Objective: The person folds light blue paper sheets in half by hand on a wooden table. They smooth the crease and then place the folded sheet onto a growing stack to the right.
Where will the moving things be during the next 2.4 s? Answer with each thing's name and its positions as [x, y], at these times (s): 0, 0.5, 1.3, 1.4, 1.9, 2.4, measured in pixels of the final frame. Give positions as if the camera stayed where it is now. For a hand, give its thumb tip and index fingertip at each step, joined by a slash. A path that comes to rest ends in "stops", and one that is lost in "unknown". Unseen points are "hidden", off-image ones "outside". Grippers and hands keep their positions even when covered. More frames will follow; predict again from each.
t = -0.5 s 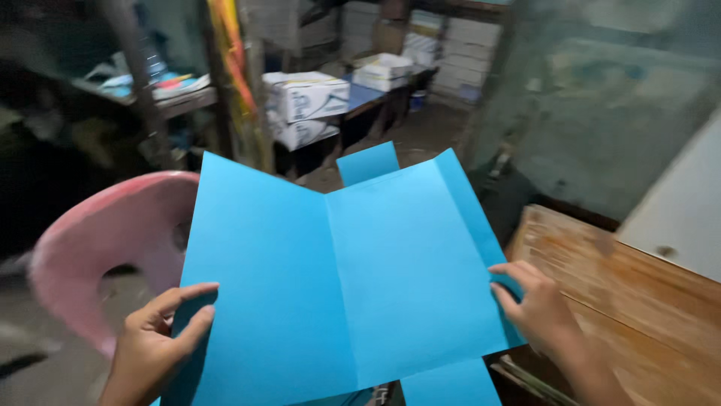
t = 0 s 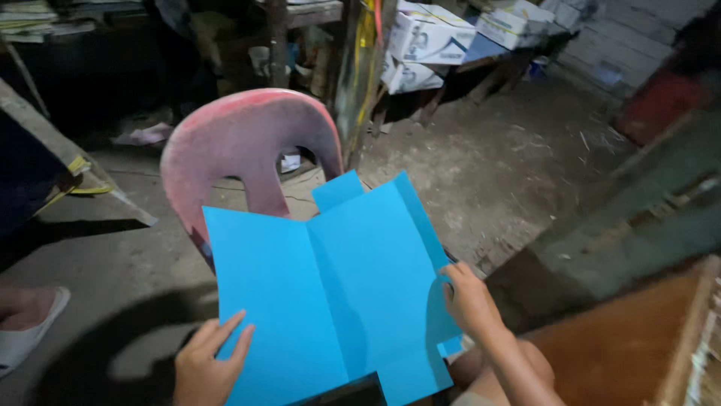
left hand: [249, 328]/[245, 312] [263, 337]/[258, 326] [362, 297]/[357, 273] [416, 278]/[412, 255] outside outside
right hand: [444, 284]/[439, 271] [433, 294]/[432, 285] [460, 276]/[470, 256] [492, 265]/[510, 243] outside outside

